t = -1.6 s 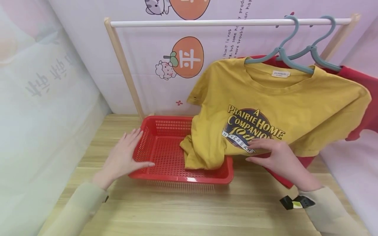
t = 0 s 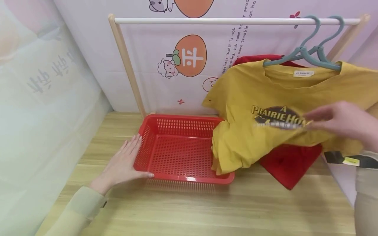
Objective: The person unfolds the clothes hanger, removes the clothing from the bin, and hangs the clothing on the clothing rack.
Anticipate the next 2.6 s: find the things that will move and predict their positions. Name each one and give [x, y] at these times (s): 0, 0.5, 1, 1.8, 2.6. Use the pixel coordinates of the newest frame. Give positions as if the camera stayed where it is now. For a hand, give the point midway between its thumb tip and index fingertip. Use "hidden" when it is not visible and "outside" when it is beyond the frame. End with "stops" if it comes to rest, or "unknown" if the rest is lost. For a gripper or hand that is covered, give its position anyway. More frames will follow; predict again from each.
yellow printed T-shirt: [286, 108] [279, 107] [279, 107] hidden [288, 108]
right hand: [307, 117] [242, 147] [240, 145] unknown

